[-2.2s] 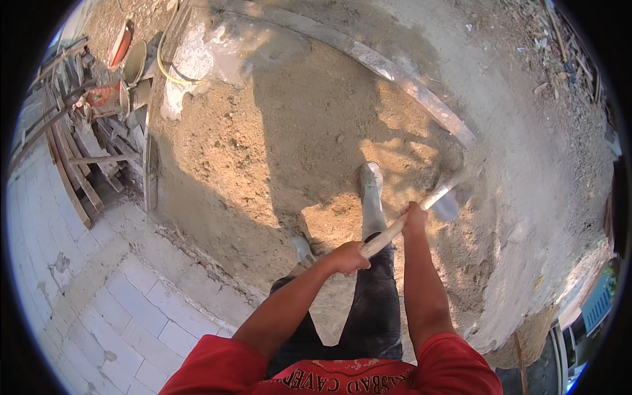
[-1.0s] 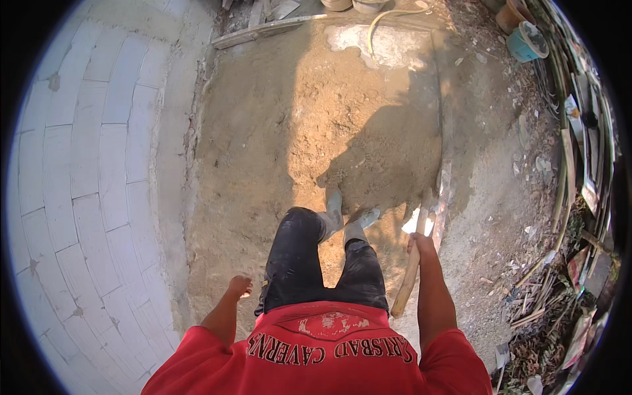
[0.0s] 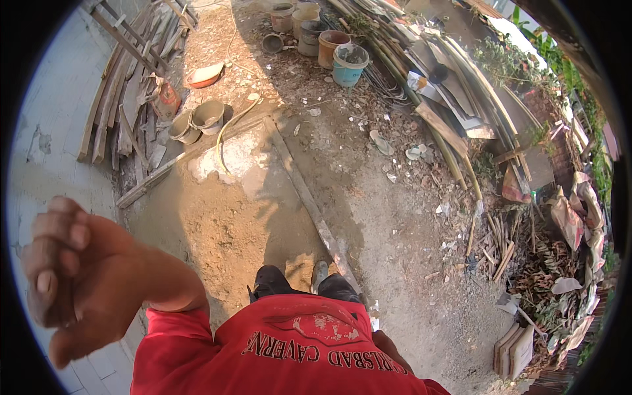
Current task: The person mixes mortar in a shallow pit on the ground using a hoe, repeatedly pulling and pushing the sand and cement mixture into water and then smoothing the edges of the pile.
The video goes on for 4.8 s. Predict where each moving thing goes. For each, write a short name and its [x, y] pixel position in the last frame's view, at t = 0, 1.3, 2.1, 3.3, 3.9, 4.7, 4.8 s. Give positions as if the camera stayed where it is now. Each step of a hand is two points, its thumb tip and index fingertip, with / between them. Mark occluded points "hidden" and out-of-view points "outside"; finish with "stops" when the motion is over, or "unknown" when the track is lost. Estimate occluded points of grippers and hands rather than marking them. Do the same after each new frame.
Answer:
wooden-handled hoe: [374, 322] [310, 64] [244, 69] [221, 147] [241, 156] [264, 134] [262, 130]
left hand: [67, 361]/[49, 282] [305, 118]/[300, 127] [309, 123]/[311, 128] [227, 93]/[232, 92] [231, 103]/[234, 103] [244, 88]/[246, 86] [242, 86]/[244, 83]
right hand: [364, 332]/[366, 335] [323, 65]/[325, 65] [257, 56]/[255, 57] [228, 141]/[226, 143] [245, 153]/[242, 155] [267, 132]/[263, 135] [265, 127]/[263, 129]

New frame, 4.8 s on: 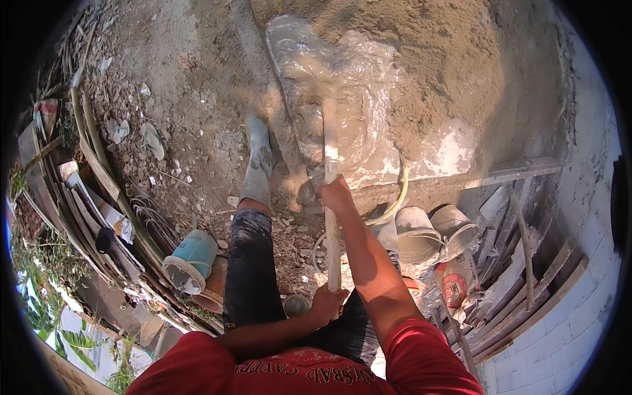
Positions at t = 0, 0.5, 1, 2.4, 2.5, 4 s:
wooden-handled hoe: [331, 180] [369, 190] [349, 83] [386, 86] [361, 112] [441, 122]
left hand: [349, 291]/[343, 293] [347, 315]/[340, 311] [355, 209]/[350, 212] [354, 200]/[346, 196] [330, 234]/[322, 232] [414, 226]/[409, 223]
right hand: [321, 184]/[330, 184] [352, 200]/[364, 197] [337, 83]/[346, 83] [378, 76]/[388, 80] [350, 110]/[356, 116] [435, 115]/[442, 118]

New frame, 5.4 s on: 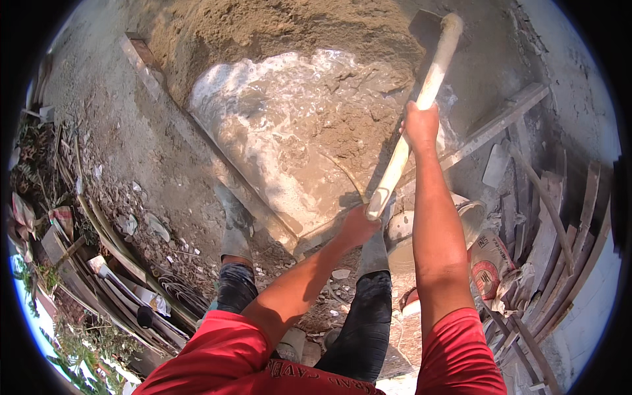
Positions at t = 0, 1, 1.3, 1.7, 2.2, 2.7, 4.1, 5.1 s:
wooden-handled hoe: [423, 107] [346, 210] [405, 193] [331, 223] [382, 53] [383, 116] [410, 180] [345, 148]
left hand: [380, 222]/[375, 216] [332, 332]/[327, 330] [333, 310]/[328, 299] [298, 332]/[290, 322] [373, 191]/[366, 180] [346, 263]/[341, 251] [348, 294]/[345, 282] [328, 282]/[319, 272]
right hand: [412, 107]/[420, 110] [338, 208]/[340, 212] [390, 185]/[391, 188] [322, 217]/[324, 221] [372, 51]/[385, 53] [353, 134]/[366, 132] [389, 184]/[395, 185] [336, 144]/[340, 147]

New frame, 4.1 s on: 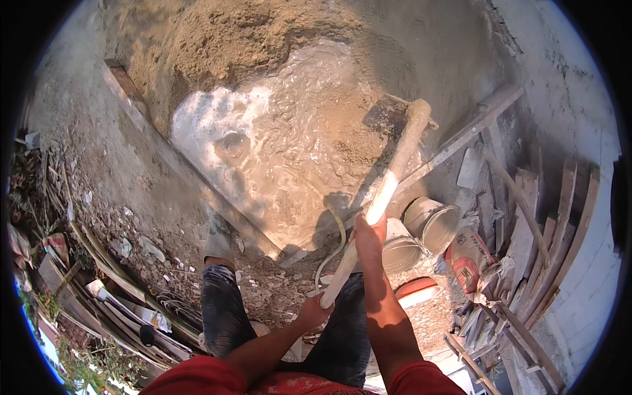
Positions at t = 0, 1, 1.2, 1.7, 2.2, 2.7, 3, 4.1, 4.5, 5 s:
wooden-handled hoe: [383, 196] [321, 173] [342, 217] [287, 241] [339, 171] [279, 279] [288, 184] [309, 136] [295, 71] [338, 171]
left hand: [335, 300]/[331, 290] [315, 293]/[307, 284] [309, 332]/[303, 318] [243, 303]/[236, 290] [285, 286]/[282, 272] [245, 356]/[240, 347] [286, 301]/[281, 290] [324, 246]/[320, 240] [307, 208]/[302, 199] [346, 300]/[340, 292]
right hand: [363, 203]/[369, 202] [313, 168]/[317, 170] [329, 214]/[333, 214] [303, 208]/[302, 212] [327, 168]/[327, 173] [274, 257]/[278, 258] [281, 192]/[290, 190] [309, 130]/[321, 127] [273, 79]/[291, 73] [321, 188]/[333, 181]

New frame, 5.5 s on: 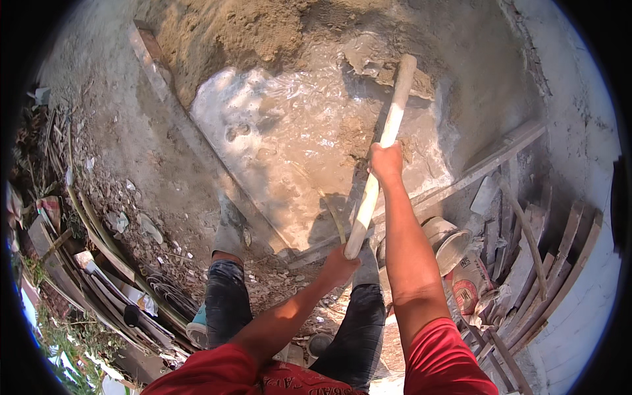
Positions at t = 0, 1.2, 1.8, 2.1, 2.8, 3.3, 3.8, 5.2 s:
wooden-handled hoe: [386, 146] [322, 69] [348, 165] [271, 98] [388, 119] [408, 220] [301, 236] [299, 106]
left hand: [362, 259]/[356, 248] [333, 220]/[327, 216] [358, 307]/[353, 304] [337, 202]/[338, 200] [367, 264]/[362, 255] [341, 336]/[340, 321] [223, 305]/[222, 292] [281, 246]/[273, 232]
right hand: [378, 145]/[386, 147] [291, 89]/[308, 82] [322, 203]/[339, 193] [265, 102]/[279, 89] [370, 128]/[377, 132] [389, 222]/[393, 223] [312, 215]/[310, 220] [264, 121]/[276, 115]

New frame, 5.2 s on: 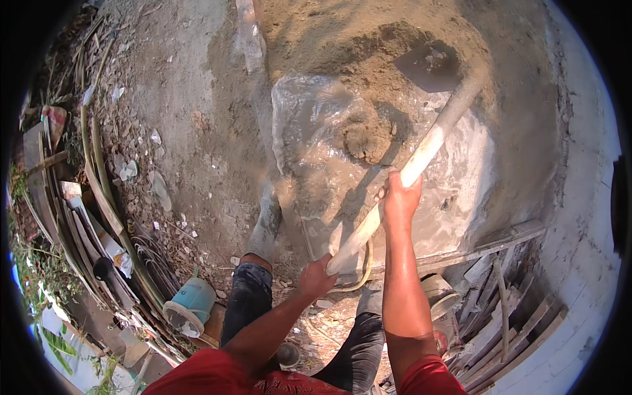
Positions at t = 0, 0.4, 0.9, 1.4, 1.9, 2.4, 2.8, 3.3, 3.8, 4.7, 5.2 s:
wooden-handled hoe: [415, 166] [378, 167] [361, 145] [398, 244] [412, 185] [452, 272] [401, 276] [413, 268] [487, 270] [436, 83] [349, 156]
yellowish water hose: [368, 262] [368, 262] [368, 262] [368, 262] [368, 262] [368, 262] [368, 262] [371, 255] [434, 263] [385, 280] [385, 280]
left hand: [337, 273]/[331, 258] [342, 281]/[336, 268] [386, 254]/[375, 245] [390, 352]/[382, 349] [408, 290]/[402, 286] [383, 350]/[382, 338] [347, 332]/[342, 324] [367, 220]/[359, 220] [413, 270]/[404, 263] [362, 192]/[352, 180] [301, 261]/[293, 252]
right hand: [389, 168]/[398, 166] [359, 164]/[365, 165] [353, 145]/[364, 137] [388, 255]/[398, 248] [403, 175]/[415, 170] [441, 269]/[443, 269] [396, 270]/[394, 273] [404, 273]/[406, 271] [458, 280]/[465, 275] [414, 88]/[419, 91] [325, 169]/[332, 168]

